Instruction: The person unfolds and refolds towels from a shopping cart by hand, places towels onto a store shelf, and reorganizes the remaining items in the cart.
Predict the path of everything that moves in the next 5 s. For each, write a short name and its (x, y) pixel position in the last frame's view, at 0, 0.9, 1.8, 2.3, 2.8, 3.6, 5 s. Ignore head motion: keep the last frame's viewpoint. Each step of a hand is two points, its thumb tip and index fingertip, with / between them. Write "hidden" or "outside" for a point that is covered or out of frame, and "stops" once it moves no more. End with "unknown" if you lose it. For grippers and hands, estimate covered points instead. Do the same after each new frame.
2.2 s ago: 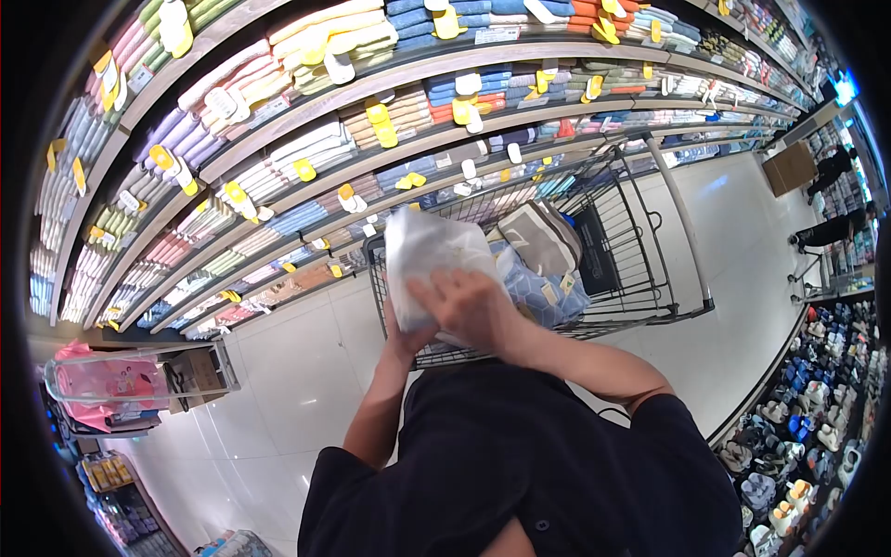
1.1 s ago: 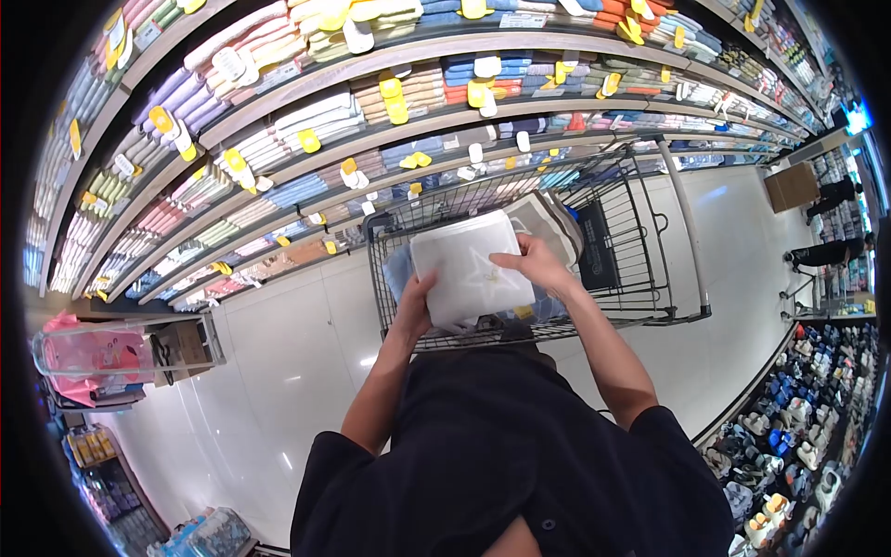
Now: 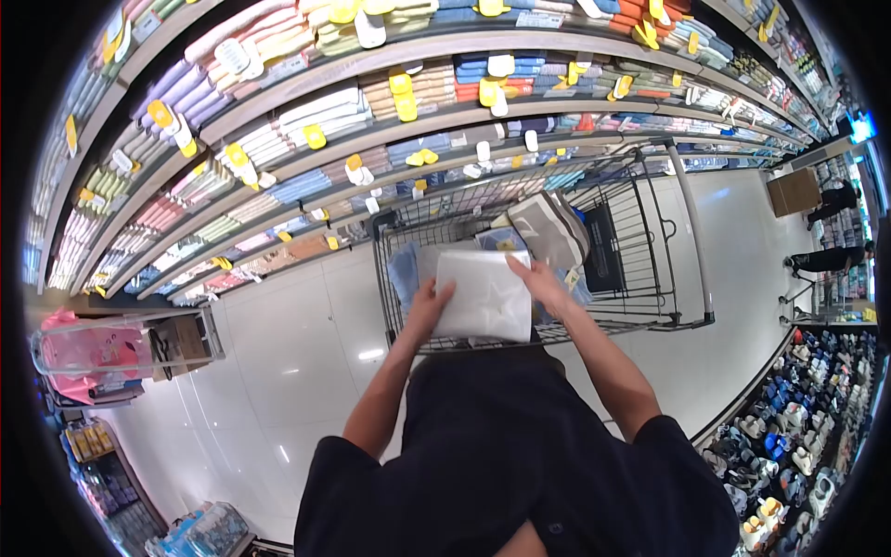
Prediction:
white towel with star pattern: (482, 295) (447, 156) hidden hidden hidden hidden hidden
white towel with star pattern: hidden (451, 270) (451, 270) (451, 270) (451, 270) (452, 268) (536, 286)
left hand: (449, 286)/(452, 282) (414, 156)/(413, 154) (401, 137)/(402, 137) (400, 139)/(400, 137) (395, 175)/(392, 170) (457, 289)/(453, 278) (498, 263)/(499, 253)
right hand: (509, 262)/(506, 270) (466, 133)/(464, 138) (450, 114)/(449, 111) (444, 114)/(443, 108) (459, 136)/(461, 131) (559, 337)/(563, 320) (557, 293)/(546, 290)

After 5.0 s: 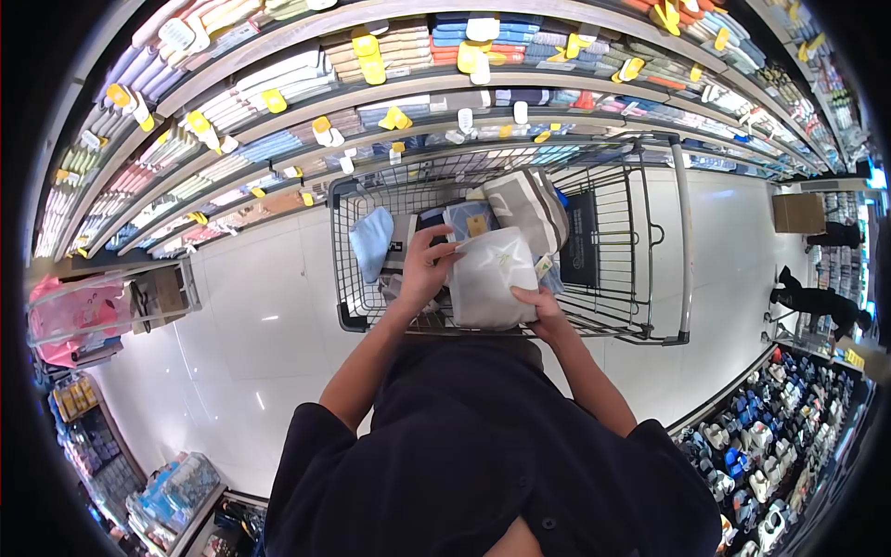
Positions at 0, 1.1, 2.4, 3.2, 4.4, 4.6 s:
white towel with star pattern: (494, 277) (448, 277) (429, 275) (418, 266) stops
left hand: (452, 250)/(454, 239) (445, 270)/(444, 262) (416, 258)/(419, 252) (321, 231)/(320, 220) (292, 234)/(299, 227) (291, 233)/(297, 226)
right hand: (515, 289)/(507, 282) (472, 270)/(468, 258) (444, 297)/(452, 285) (507, 302)/(509, 296) (544, 297)/(539, 285) (543, 299)/(539, 289)

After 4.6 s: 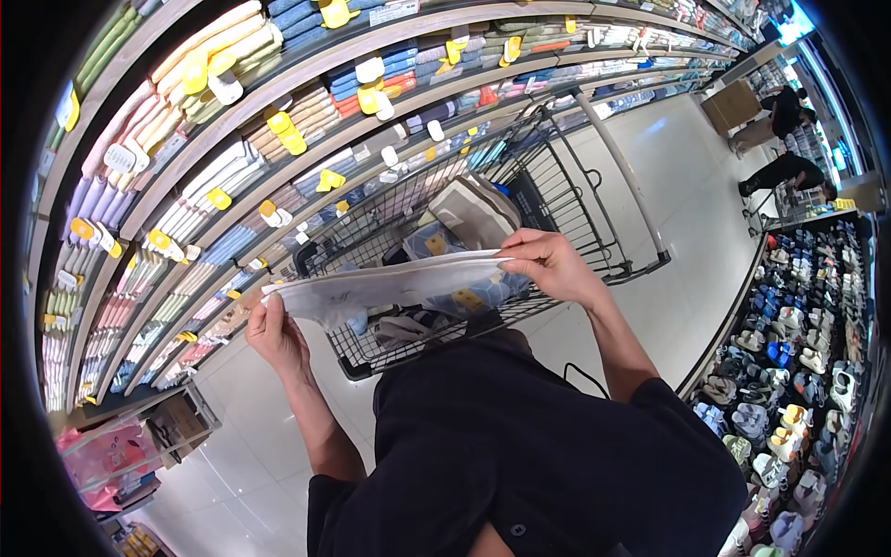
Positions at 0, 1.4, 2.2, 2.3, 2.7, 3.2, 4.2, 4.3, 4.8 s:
white towel with star pattern: (390, 287) (478, 230) (446, 272) (450, 275) (459, 273) (457, 273) (421, 235) (415, 236) (424, 239)
left hand: (271, 300)/(275, 292) (353, 297)/(360, 291) (387, 277)/(387, 278) (397, 275)/(395, 275) (413, 278)/(409, 276) (410, 283)/(407, 285) (332, 272)/(330, 258) (325, 269)/(322, 255) (335, 266)/(334, 257)
right hand: (506, 268)/(499, 262) (566, 267)/(560, 252) (492, 233)/(494, 231) (490, 235)/(493, 233) (490, 235)/(492, 235) (491, 235)/(494, 234) (511, 210)/(513, 207) (509, 207)/(511, 205) (509, 193)/(507, 179)

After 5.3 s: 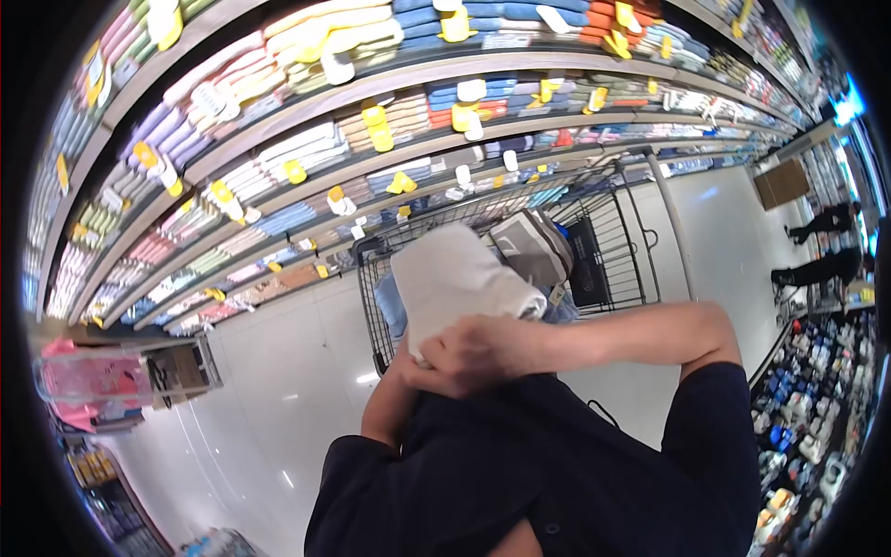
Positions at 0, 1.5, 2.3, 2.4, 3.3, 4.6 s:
white towel with star pattern: (457, 283) (452, 324) (508, 301) (520, 286) (527, 277) (543, 261)
left hand: (424, 295)/(422, 283) (401, 272)/(425, 260) (448, 287)/(452, 282) (460, 275)/(462, 269) (524, 285)/(513, 260) (492, 246)/(492, 238)
right hand: (437, 365)/(422, 355) (492, 384)/(478, 379) (576, 312)/(563, 301) (585, 302)/(575, 290) (545, 269)/(557, 247) (594, 279)/(594, 280)

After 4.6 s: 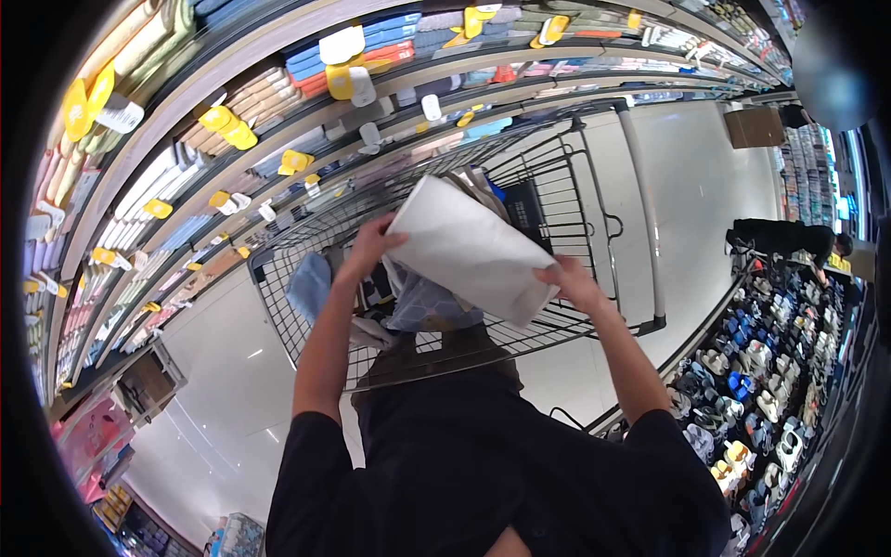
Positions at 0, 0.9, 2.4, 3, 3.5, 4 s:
white towel with star pattern: (471, 251) (469, 253) (466, 246) (462, 249) (453, 237) (453, 238)
left hand: (406, 236)/(407, 222) (464, 333)/(471, 289) (439, 253)/(433, 245) (443, 266)/(437, 263) (426, 221)/(419, 227) (426, 219)/(418, 220)
right hand: (536, 275)/(537, 269) (520, 289)/(509, 289) (499, 236)/(495, 236) (490, 236)/(486, 236) (466, 199)/(480, 203) (463, 206)/(482, 200)

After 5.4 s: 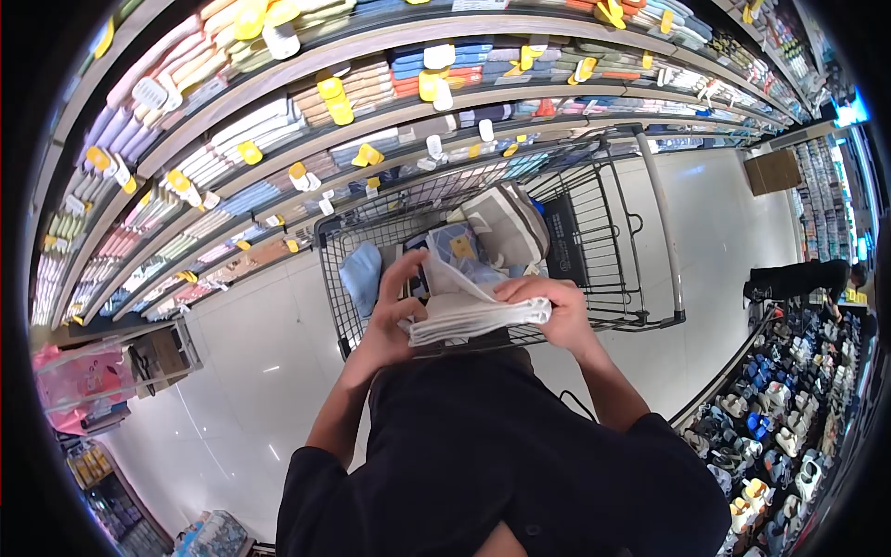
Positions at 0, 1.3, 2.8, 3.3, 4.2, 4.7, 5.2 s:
white towel with star pattern: (471, 311) (456, 328) (464, 262) (487, 251) (511, 273) (457, 288) (444, 297)
left hand: (445, 330)/(420, 319) (406, 357)/(407, 358) (395, 246)/(394, 188) (403, 260)/(444, 237) (464, 277)/(479, 256) (447, 262)/(460, 265) (429, 262)/(435, 271)
right hand: (511, 316)/(512, 303) (499, 333)/(528, 307) (562, 260)/(565, 258) (573, 270)/(548, 253) (562, 285)/(552, 268) (522, 293)/(522, 253) (456, 312)/(476, 257)

